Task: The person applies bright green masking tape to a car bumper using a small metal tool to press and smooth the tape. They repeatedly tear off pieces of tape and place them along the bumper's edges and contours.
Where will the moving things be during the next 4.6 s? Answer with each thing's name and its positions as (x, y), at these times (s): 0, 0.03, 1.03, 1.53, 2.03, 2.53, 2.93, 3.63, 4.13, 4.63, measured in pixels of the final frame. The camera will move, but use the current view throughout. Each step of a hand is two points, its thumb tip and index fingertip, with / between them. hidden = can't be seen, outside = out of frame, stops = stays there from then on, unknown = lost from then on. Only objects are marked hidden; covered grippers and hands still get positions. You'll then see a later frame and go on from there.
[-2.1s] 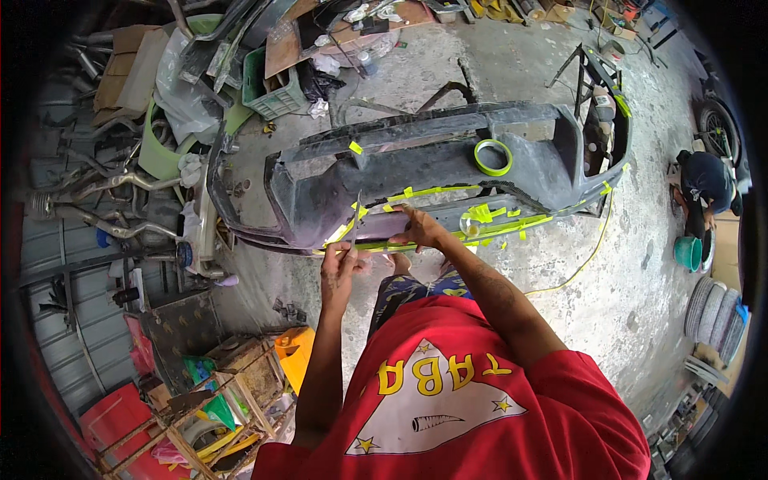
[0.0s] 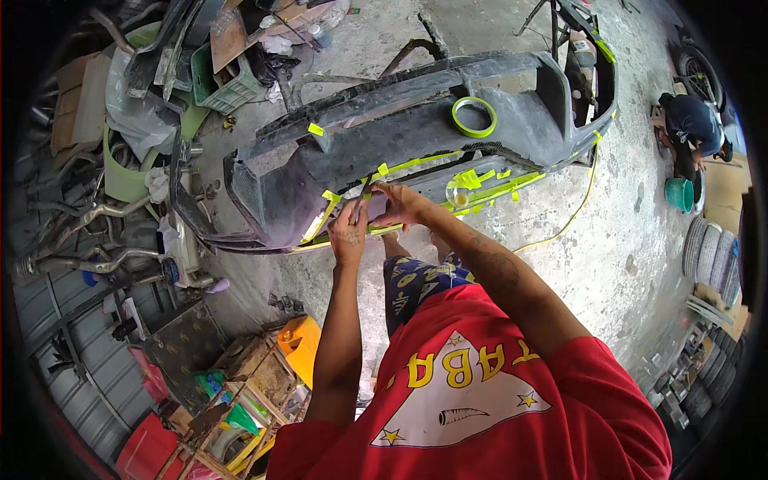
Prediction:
thin metal tool: (361, 199) (361, 199) (363, 199) (363, 199) (330, 240) (304, 242) (281, 228) (320, 181) (336, 209) (341, 202)
left hand: (365, 207)/(361, 201) (365, 207)/(361, 201) (365, 208)/(362, 206) (363, 209)/(361, 203) (346, 247)/(343, 241) (316, 250)/(315, 245) (294, 240)/(293, 232) (319, 201)/(320, 205) (329, 213)/(329, 211) (337, 205)/(336, 206)
right hand: (375, 227)/(368, 191) (375, 227)/(368, 191) (373, 207)/(367, 194) (369, 202)/(367, 195) (365, 200)/(369, 200) (370, 199)/(382, 197) (432, 246)/(446, 228) (461, 296)/(466, 293) (463, 287)/(464, 282) (466, 296)/(467, 293)

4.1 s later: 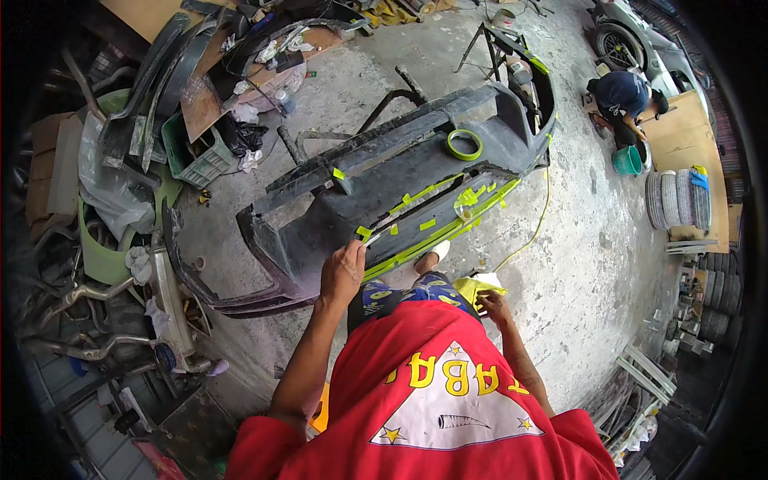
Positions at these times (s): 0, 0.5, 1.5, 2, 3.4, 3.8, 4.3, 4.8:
small clear plastic resin cup: (464, 209) (464, 209) (464, 209) (464, 209) (464, 209) (466, 211) (464, 215) (525, 211)
left hand: (363, 248)/(360, 248) (365, 242)/(362, 244) (363, 240)/(359, 245) (363, 242)/(358, 247) (365, 248)/(364, 243) (375, 256)/(374, 253) (373, 260)/(374, 263) (351, 235)/(356, 235)
right hand: (478, 296)/(476, 293) (481, 305)/(480, 304) (478, 305)/(477, 304) (478, 303)/(476, 302) (479, 251)/(482, 242) (453, 232)/(459, 215) (446, 232)/(449, 213) (498, 224)/(500, 210)

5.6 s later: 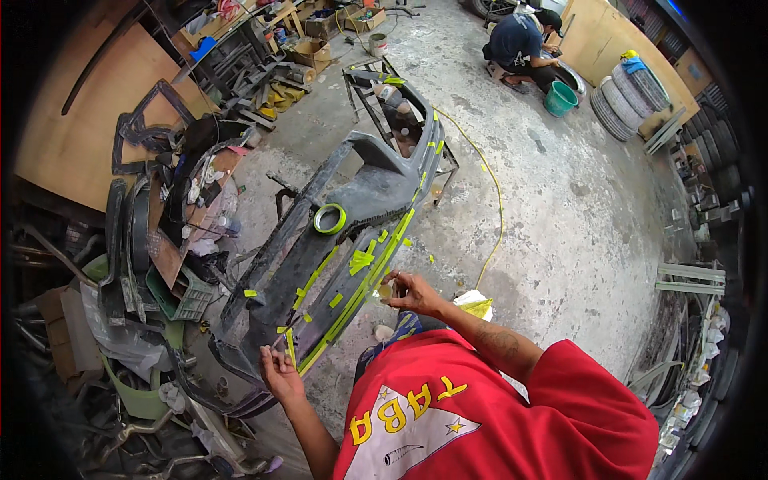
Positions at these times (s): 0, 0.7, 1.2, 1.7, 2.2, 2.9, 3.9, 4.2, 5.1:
thin metal tool: hidden hidden hidden hidden hidden hidden (458, 116) (457, 118) (430, 61)
small clear plastic resin cup: (388, 289) (449, 278) (514, 194) (535, 162) (514, 119) (494, 79) (505, 89) (502, 86) (458, 59)
left hand: (259, 351)/(267, 348) (306, 288)/(316, 286) (401, 197)/(404, 196) (434, 138)/(438, 138) (419, 116)/(418, 118) (446, 119)/(443, 122) (457, 117)/(456, 118) (456, 118)/(454, 119) (424, 64)/(420, 64)
right hand: (385, 301)/(386, 285) (440, 291)/(445, 275) (504, 215)/(503, 203) (525, 184)/(526, 176) (511, 141)/(511, 133) (493, 97)/(489, 91) (504, 109)/(497, 102) (500, 106)/(493, 100) (457, 78)/(453, 72)

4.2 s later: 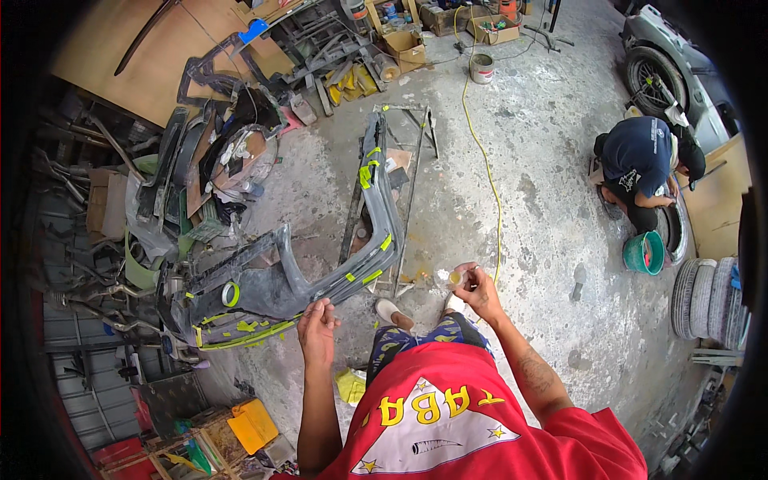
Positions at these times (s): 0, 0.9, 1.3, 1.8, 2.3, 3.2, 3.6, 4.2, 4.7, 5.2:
thin metal tool: (326, 302) (327, 222) (385, 158) (473, 69) (443, 19) (420, 43) (421, 67) (426, 94) (408, 125) (409, 126)
small clear plastic resin cup: (458, 277) (410, 220) (434, 153) (515, 91) (502, 39) (388, 26) (370, 52) (359, 96) (357, 120) (356, 123)
left hand: (318, 305)/(324, 300) (307, 230)/(312, 222) (372, 167)/(373, 162) (462, 73)/(463, 71) (433, 22)/(436, 22) (425, 47)/(424, 48) (435, 71)/(433, 72) (427, 93)/(427, 95) (415, 119)/(412, 121) (417, 121)/(416, 122)
right hand: (452, 289)/(457, 273) (405, 230)/(412, 215) (432, 163)/(434, 147) (514, 99)/(516, 89) (501, 43)/(505, 37) (396, 27)/(386, 27) (376, 51)/(365, 51) (366, 94)/(355, 96) (363, 119)/(351, 121) (363, 122)/(352, 125)

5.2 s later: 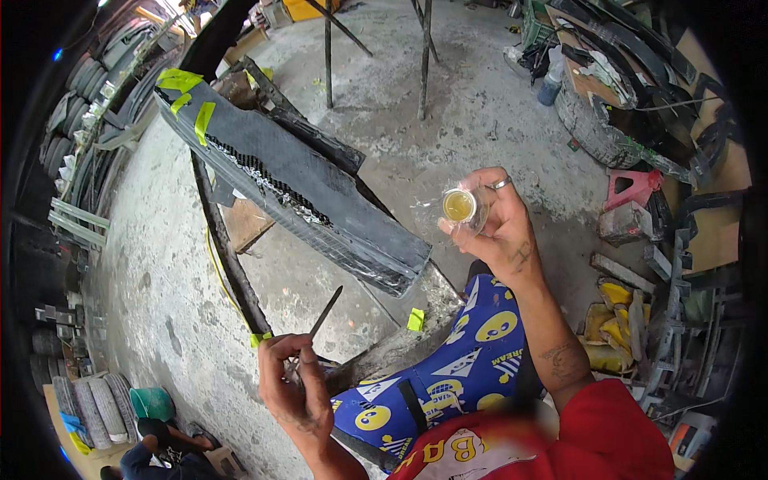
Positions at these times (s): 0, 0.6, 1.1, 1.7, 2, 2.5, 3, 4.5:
thin metal tool: (317, 326) (378, 338) (367, 311) (312, 284) (299, 284) (301, 287) (305, 285) (294, 279)
small clear plastic resin cup: (457, 205) (455, 242) (446, 249) (432, 241) (436, 245) (463, 263) (482, 285) (477, 273)
left hand: (304, 353)/(303, 346) (345, 373)/(348, 357) (330, 331)/(343, 315) (271, 308)/(281, 288) (260, 306)/(266, 286) (274, 303)/(275, 281) (278, 305)/(275, 281) (269, 306)/(271, 290)
right hand: (446, 228)/(463, 189) (450, 263)/(459, 224) (444, 271)/(450, 232) (428, 263)/(441, 229) (435, 270)/(448, 237) (457, 286)/(472, 255) (474, 311)/(491, 279) (471, 299)/(489, 267)

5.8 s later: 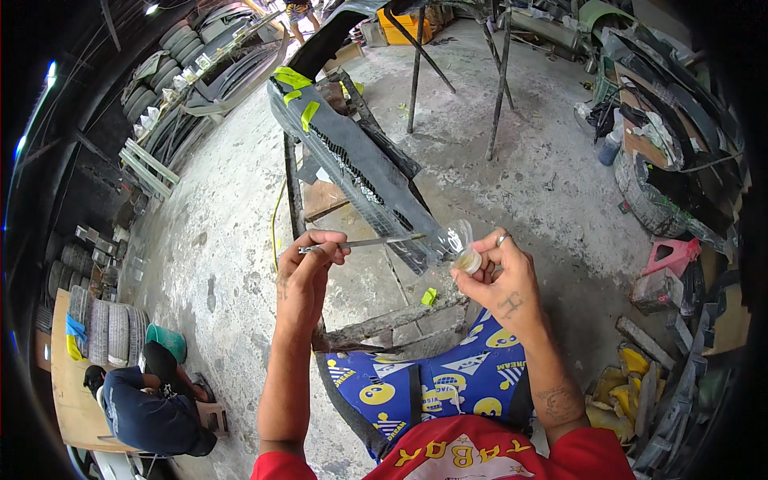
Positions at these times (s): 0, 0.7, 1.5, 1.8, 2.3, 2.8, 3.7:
thin metal tool: (364, 242) (365, 244) (380, 257) (380, 257) (377, 257) (377, 264) (361, 251)
small clear plastic resin cup: (464, 256) (489, 271) (492, 275) (492, 276) (494, 277) (494, 276) (492, 271)
left hand: (327, 247)/(341, 239) (334, 248)/(346, 239) (348, 261)/(361, 252) (348, 260)/(360, 252) (346, 260)/(356, 252) (349, 273)/(357, 263) (330, 265)/(339, 254)
right hand: (457, 273)/(475, 253) (477, 289)/(497, 270) (482, 296)/(501, 274) (480, 293)/(501, 276) (482, 294)/(503, 276) (483, 293)/(504, 274) (481, 289)/(501, 269)

